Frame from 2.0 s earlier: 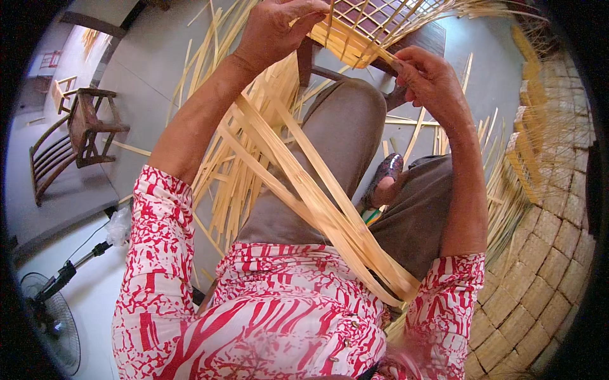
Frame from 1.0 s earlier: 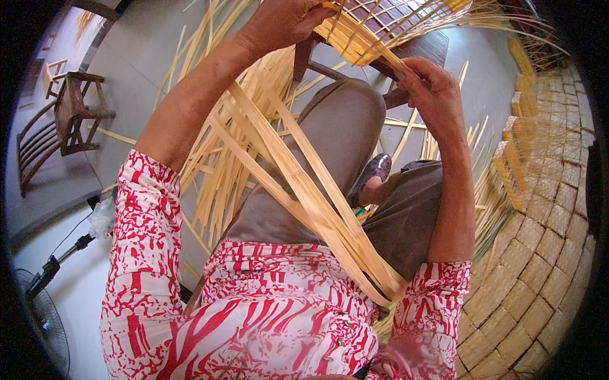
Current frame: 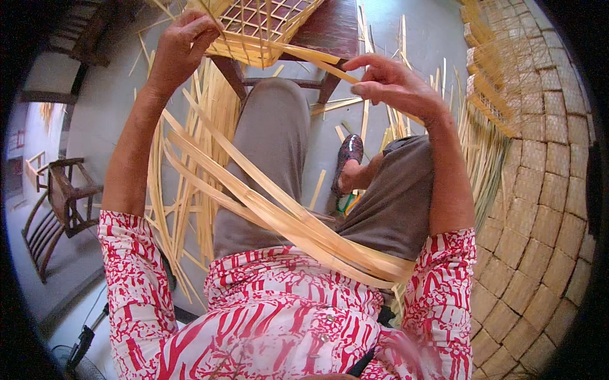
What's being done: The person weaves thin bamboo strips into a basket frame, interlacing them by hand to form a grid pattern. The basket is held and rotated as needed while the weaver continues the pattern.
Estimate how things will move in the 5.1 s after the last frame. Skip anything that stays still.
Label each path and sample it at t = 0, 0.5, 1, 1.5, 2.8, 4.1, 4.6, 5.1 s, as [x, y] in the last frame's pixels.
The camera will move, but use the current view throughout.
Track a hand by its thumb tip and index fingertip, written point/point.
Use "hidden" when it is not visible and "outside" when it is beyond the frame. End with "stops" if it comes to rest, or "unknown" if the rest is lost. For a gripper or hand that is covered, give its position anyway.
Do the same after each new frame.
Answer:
woven bamboo basket frame: [262, 21] [268, 1] outside outside outside outside [257, 4] [232, 28]
flat bamboo strip: [333, 70] [328, 51] [344, 49] [338, 40] [329, 44] [280, 37] [272, 49] [257, 76]
left hand: [214, 31]/[219, 25] [312, 55]/[320, 38] [329, 51]/[327, 49] [331, 32]/[326, 34] [323, 35]/[324, 35] [268, 35]/[268, 30] [260, 57]/[264, 48] [250, 79]/[248, 75]
right hand: [354, 91]/[348, 73] [344, 58]/[342, 58] [359, 56]/[351, 51] [342, 47]/[336, 33] [349, 50]/[343, 47] [295, 39]/[298, 37] [281, 49]/[301, 40] [266, 59]/[278, 48]

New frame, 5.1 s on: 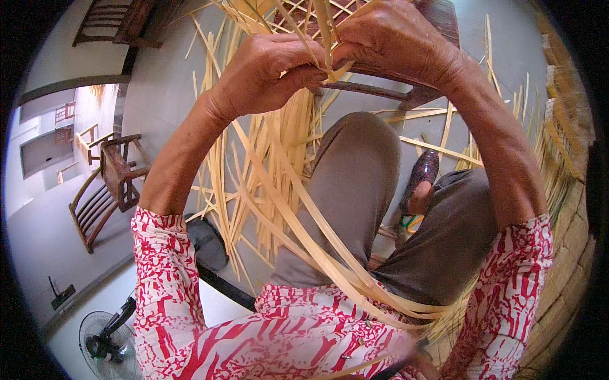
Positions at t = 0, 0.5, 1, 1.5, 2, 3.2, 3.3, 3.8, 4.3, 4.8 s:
woven bamboo basket frame: [304, 14] [293, 20] outside outside outside outside outside outside outside outside
flat bamboo strip: [331, 72] [327, 77] [325, 21] [317, 12] [333, 22] [323, 6] [322, 6] [304, 2] [317, 14] [302, 7]
left hand: [324, 75]/[320, 70] [303, 89]/[307, 59] [287, 37]/[283, 36] [294, 25]/[288, 26] [300, 27]/[297, 23] [292, 23]/[290, 24] [291, 23]/[288, 24] [286, 31]/[280, 27] [286, 37]/[283, 28] [282, 36]/[278, 30]
right hand: [342, 54]/[355, 45] [320, 62]/[341, 52] [359, 24]/[370, 24] [348, 22]/[337, 14] [347, 4]/outside [351, 11]/[341, 8] [352, 14]/[343, 8] [351, 25]/[341, 12] [348, 27]/[337, 10] [349, 32]/[338, 11]

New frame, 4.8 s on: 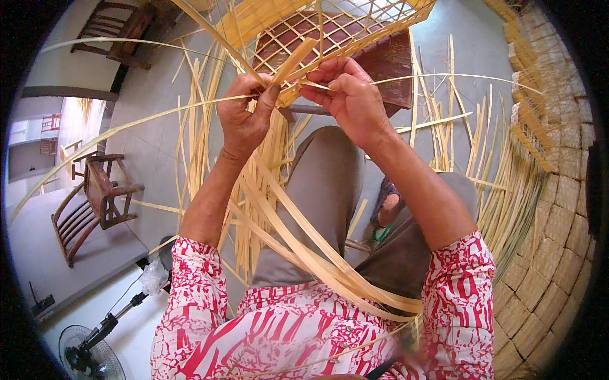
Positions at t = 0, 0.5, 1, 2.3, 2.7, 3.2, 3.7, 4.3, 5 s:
woven bamboo basket frame: [328, 30] [328, 33] [324, 33] [324, 26] [333, 52] [314, 40] [333, 43] [322, 36] [322, 36]
flat bamboo strip: [293, 62] [295, 61] [297, 64] [309, 65] [305, 75] [276, 62] [281, 65] hidden hidden
left hand: [277, 88]/[274, 82] [275, 88]/[272, 81] [274, 92]/[273, 85] [291, 80]/[287, 79] [278, 89]/[273, 78] [280, 84]/[222, 69] [271, 54]/[239, 56] [281, 183]/[279, 145] [285, 218]/[291, 206]
right hand: [331, 83]/[322, 65] [330, 83]/[315, 61] [328, 74]/[311, 66] [338, 61]/[324, 53] [338, 63]/[334, 54] [318, 49]/[333, 40] [312, 54]/[321, 72] [358, 114]/[348, 100] [422, 192]/[403, 188]

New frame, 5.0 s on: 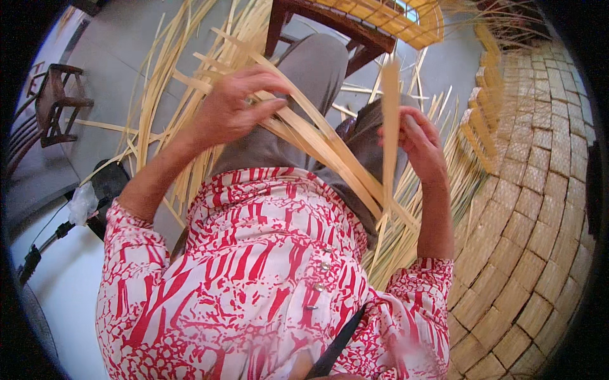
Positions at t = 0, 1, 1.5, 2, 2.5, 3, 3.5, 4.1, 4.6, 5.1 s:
woven bamboo basket frame: [381, 14] [381, 14] [381, 14] [381, 14] [381, 14] [381, 14] [381, 14] outside outside outside
flat bamboo strip: [309, 109] [340, 141] [325, 135] [386, 112] [415, 82] [348, 19] [419, 97] [410, 97] [407, 99] [422, 94]
left hand: [282, 105]/[293, 93] [272, 141]/[286, 135] [296, 115]/[299, 109] [307, 112]/[329, 64] [335, 43]/[325, 31] [415, 79]/[414, 73] [381, 33]/[401, 28] outside [503, 36]/[505, 27] [486, 27]/[464, 10]
right hand: [410, 118]/[391, 113] [474, 181]/[482, 174] [366, 166]/[368, 165] [447, 158]/[444, 158] [491, 169]/[489, 165] [427, 114]/[423, 116] [446, 146]/[435, 151] [437, 155]/[429, 159] [434, 156]/[425, 158] [437, 152]/[433, 145]

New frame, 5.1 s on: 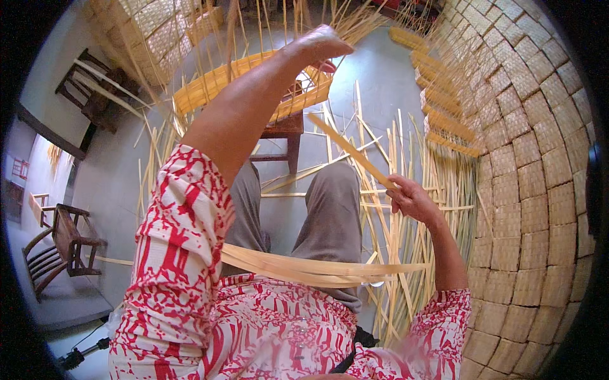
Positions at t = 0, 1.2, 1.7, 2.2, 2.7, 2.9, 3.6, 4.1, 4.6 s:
woven bamboo basket frame: [255, 90] [229, 81] [225, 86] [227, 91] [250, 94] [254, 95] [274, 106] [276, 99] [277, 107]
flat bamboo strip: [352, 152] [308, 83] [309, 86] [316, 93] [310, 93] [306, 97] [296, 104] [299, 101] [352, 121]
left hand: [357, 54]/[337, 55] [276, 108]/[279, 102] [273, 102]/[277, 98] [244, 42]/[249, 32] [205, 87]/[206, 71] [210, 90]/[212, 83] [212, 96]/[213, 95] [248, 98]/[247, 88] [278, 95]/[273, 93]
right hand: [389, 192]/[385, 187] [330, 95]/[328, 90] [338, 105]/[333, 99] [333, 104]/[332, 100] [329, 106]/[323, 104] [325, 107]/[316, 105] [299, 106]/[303, 106] [300, 104]/[301, 103] [292, 102]/[293, 98]

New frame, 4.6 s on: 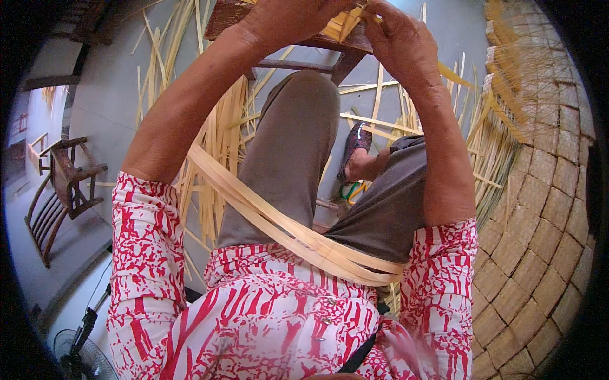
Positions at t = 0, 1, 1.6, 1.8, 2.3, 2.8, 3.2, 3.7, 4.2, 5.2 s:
woven bamboo basket frame: [338, 14] [327, 30] [317, 49] [325, 47] outside outside outside outside outside outside
flat bamboo strip: [449, 74] [468, 64] [457, 36] [453, 27] [441, 7] [430, 11] [426, 69] [429, 86] [431, 67] outside
left hand: [357, 4]/outside [322, 31]/[321, 22] [306, 48]/[312, 21] [302, 49]/[307, 24] [287, 14]/[289, 5] [285, 7]/[284, 4] [292, 1]/outside outside outside outside
right hand: [371, 17]/[371, 11] [346, 18]/[372, 24] [323, 42]/[342, 34] [317, 42]/[334, 33] [329, 0]/outside outside outside outside outside [465, 22]/[443, 5]

